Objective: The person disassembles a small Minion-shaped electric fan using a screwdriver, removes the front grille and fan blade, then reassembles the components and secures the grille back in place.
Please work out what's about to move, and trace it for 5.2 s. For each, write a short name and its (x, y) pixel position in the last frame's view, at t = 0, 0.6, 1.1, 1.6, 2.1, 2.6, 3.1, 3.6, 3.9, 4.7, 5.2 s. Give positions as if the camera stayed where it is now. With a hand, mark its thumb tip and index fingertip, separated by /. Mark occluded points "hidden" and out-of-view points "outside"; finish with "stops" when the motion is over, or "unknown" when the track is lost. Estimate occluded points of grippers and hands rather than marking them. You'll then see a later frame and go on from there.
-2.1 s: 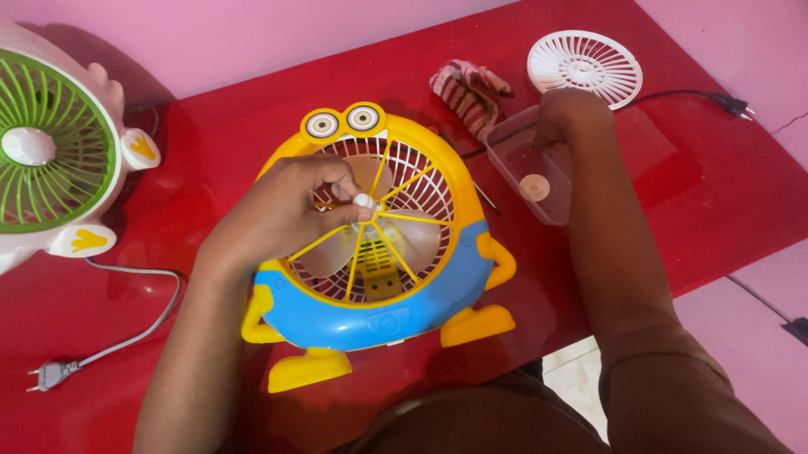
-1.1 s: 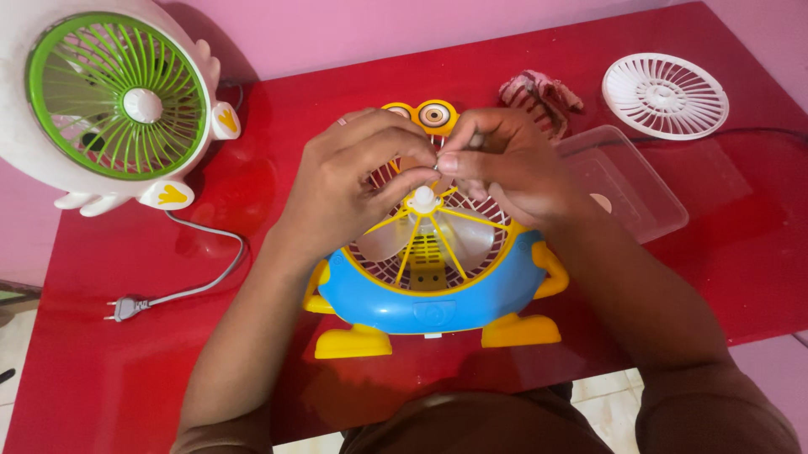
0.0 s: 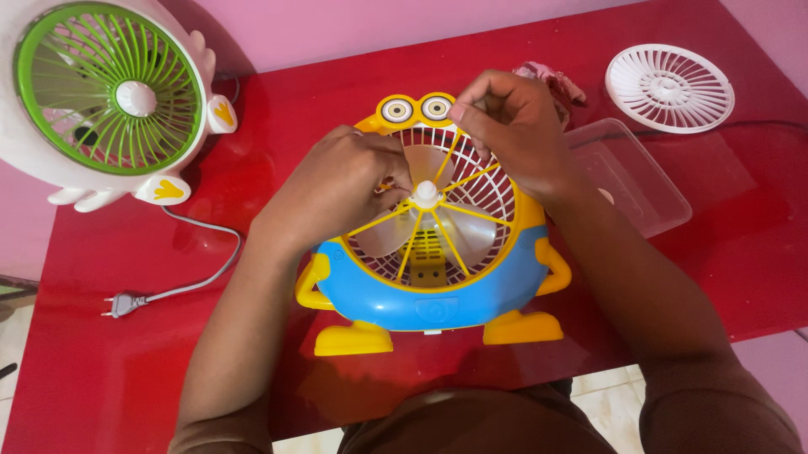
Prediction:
yellow and blue Minion fan: (428, 227) (428, 227) (428, 227) (428, 227) (428, 227) (428, 227) (428, 227) (430, 234) (447, 259) (443, 254) (442, 252)
red and black screwdriver: hidden hidden hidden hidden hidden hidden hidden (593, 26) (517, 77) (464, 129) (463, 134)
left hand: (396, 201)/(401, 188) (398, 204)/(402, 193) (403, 204)/(412, 192) (407, 201)/(405, 188) (405, 206)/(401, 192) (404, 213)/(401, 193) (401, 219)/(405, 194) (404, 228)/(402, 199) (423, 253)/(425, 221) (437, 212)/(425, 195) (438, 215)/(430, 198)
right hand: (455, 111)/(459, 118) (453, 114)/(457, 120) (469, 98)/(470, 103) (455, 119)/(462, 105) (449, 125)/(457, 108) (515, 164)/(543, 162) (515, 163)/(538, 145) (561, 53)/(589, 41) (498, 110)/(507, 70) (457, 173)/(453, 122) (454, 178)/(448, 133)

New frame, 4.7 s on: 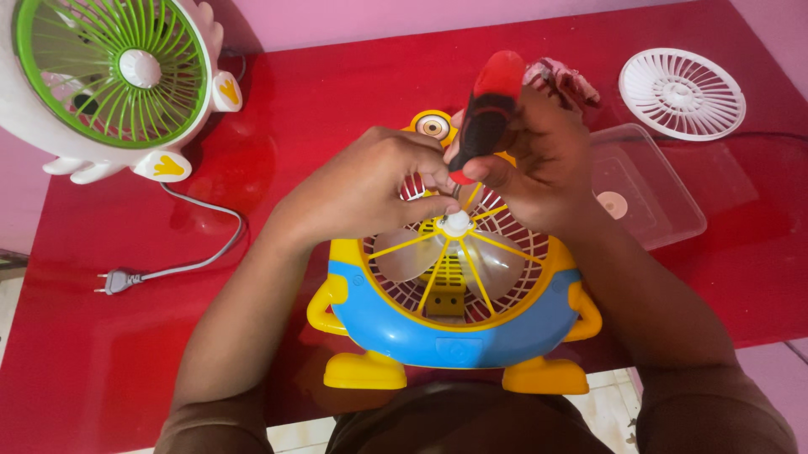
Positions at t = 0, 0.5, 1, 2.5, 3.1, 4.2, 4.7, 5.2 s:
red and black screwdriver: (484, 126) (482, 131) (483, 129) (477, 131) (468, 141) (456, 139) stops
left hand: (449, 211)/(437, 193) (451, 215)/(443, 196) (450, 215)/(440, 196) (445, 219)/(439, 203) (449, 222)/(451, 145) (471, 136)/(477, 74) (471, 141)/(477, 82) (452, 137)/(456, 74)
right hand: (476, 174)/(474, 118) (473, 179)/(468, 130) (473, 177)/(468, 124) (454, 188)/(453, 128) (445, 201)/(456, 160) (442, 202)/(437, 172) (454, 193)/(438, 151) (452, 193)/(437, 166)

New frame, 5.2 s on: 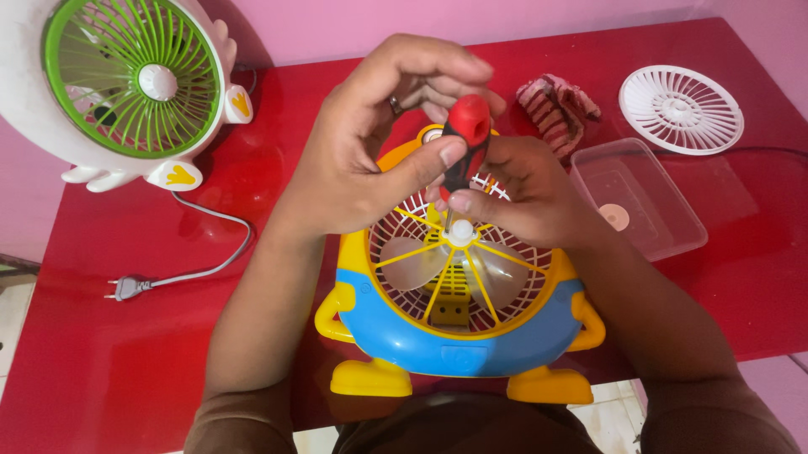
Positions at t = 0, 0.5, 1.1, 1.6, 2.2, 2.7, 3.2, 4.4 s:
red and black screwdriver: (463, 151) (459, 155) (459, 163) (460, 169) (452, 169) (453, 168) (453, 173) (462, 161)
left hand: (459, 152)/(464, 93) (457, 156)/(463, 98) (466, 144)/(470, 113) (475, 157)/(469, 126) (480, 158)/(469, 113) (484, 162)/(468, 117) (482, 161)/(468, 126) (460, 149)/(473, 111)
right hand: (457, 204)/(443, 178) (452, 216)/(441, 167) (447, 214)/(443, 186) (443, 224)/(445, 190) (446, 216)/(439, 184) (446, 215)/(446, 198) (436, 223)/(437, 198) (442, 213)/(432, 192)

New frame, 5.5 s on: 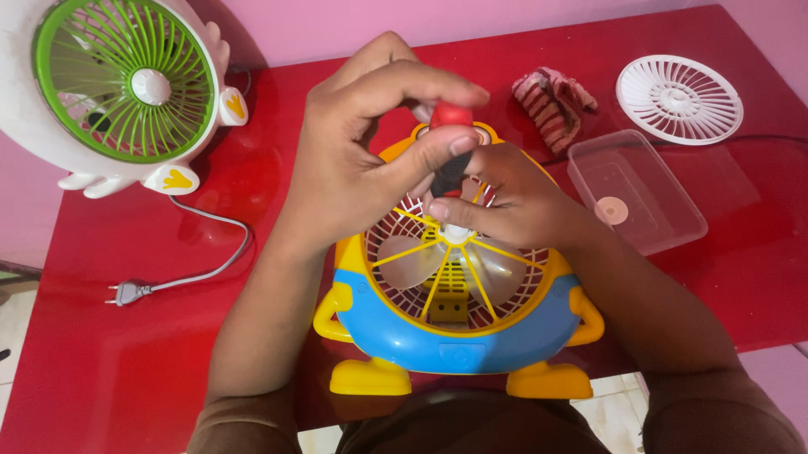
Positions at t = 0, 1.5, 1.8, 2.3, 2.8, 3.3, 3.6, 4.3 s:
red and black screwdriver: (451, 159) (447, 159) (452, 159) (485, 135) (487, 137) (490, 143) (491, 146) (484, 154)
left hand: (473, 141)/(466, 105) (482, 148)/(462, 106) (465, 138)/(459, 108) (479, 167)/(488, 81) (485, 169)/(496, 76) (491, 177)/(502, 87) (496, 181)/(506, 91) (494, 185)/(491, 114)
right hand: (434, 214)/(424, 194) (428, 221)/(428, 212) (430, 215)/(420, 201) (472, 192)/(466, 184) (474, 184)/(467, 194) (470, 187)/(467, 192) (470, 193)/(471, 199) (462, 204)/(459, 186)

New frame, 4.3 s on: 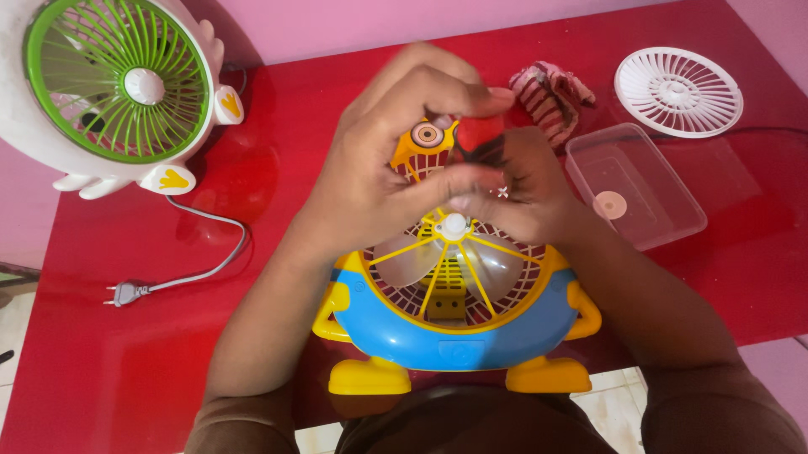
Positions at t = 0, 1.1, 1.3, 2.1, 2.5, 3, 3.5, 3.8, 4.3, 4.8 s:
red and black screwdriver: (480, 149) (494, 147) (487, 156) (487, 153) (482, 148) (481, 150) (479, 155) (471, 160) (483, 162) (489, 168)
left hand: (490, 180)/(486, 108) (480, 168)/(486, 100) (497, 189)/(489, 114) (477, 173)/(494, 110) (482, 161)/(486, 98) (470, 153)/(483, 93) (469, 152)/(492, 106) (485, 179)/(477, 135) (480, 162)/(501, 123) (490, 184)/(517, 125)
right hand: (458, 200)/(455, 182) (463, 193)/(458, 166) (452, 205)/(456, 191) (458, 197)/(458, 197) (454, 198)/(452, 194) (454, 198)/(448, 194) (444, 205)/(448, 201) (446, 206)/(447, 197) (452, 201)/(450, 170) (454, 208)/(449, 185)

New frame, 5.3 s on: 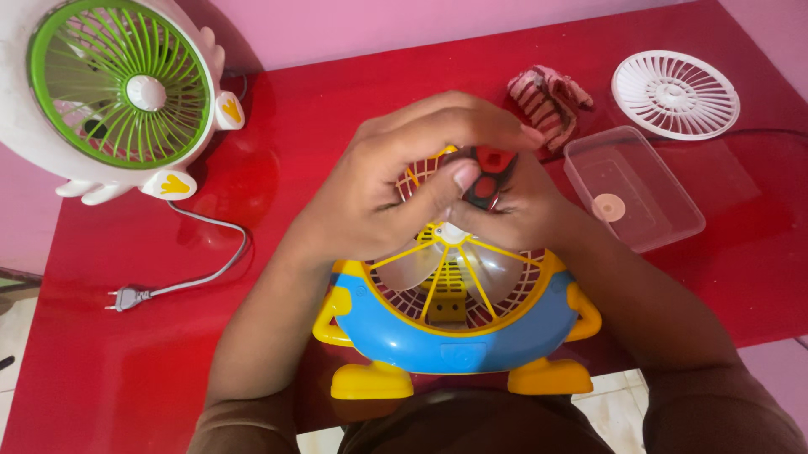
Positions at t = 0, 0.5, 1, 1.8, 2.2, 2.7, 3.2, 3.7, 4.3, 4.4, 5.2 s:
red and black screwdriver: (485, 177) (480, 169) (481, 169) (480, 164) (485, 169) (491, 160) (486, 165) (482, 172) (487, 154) (485, 166) (483, 148)
left hand: (480, 181)/(504, 149) (476, 169)/(497, 131) (471, 160)/(492, 123) (501, 186)/(499, 138) (491, 177)/(510, 122) (483, 167)/(516, 109) (491, 189)/(507, 127) (517, 201)/(482, 158) (502, 180)/(509, 126) (514, 206)/(512, 130) (508, 166)/(503, 117)
right hand: (445, 210)/(440, 178) (438, 210)/(428, 169) (438, 209)/(432, 175) (438, 217)/(431, 185) (436, 213)/(430, 183) (440, 209)/(432, 173) (439, 215)/(428, 173) (440, 224)/(435, 197) (443, 206)/(436, 187) (441, 215)/(435, 195) (462, 198)/(465, 177)

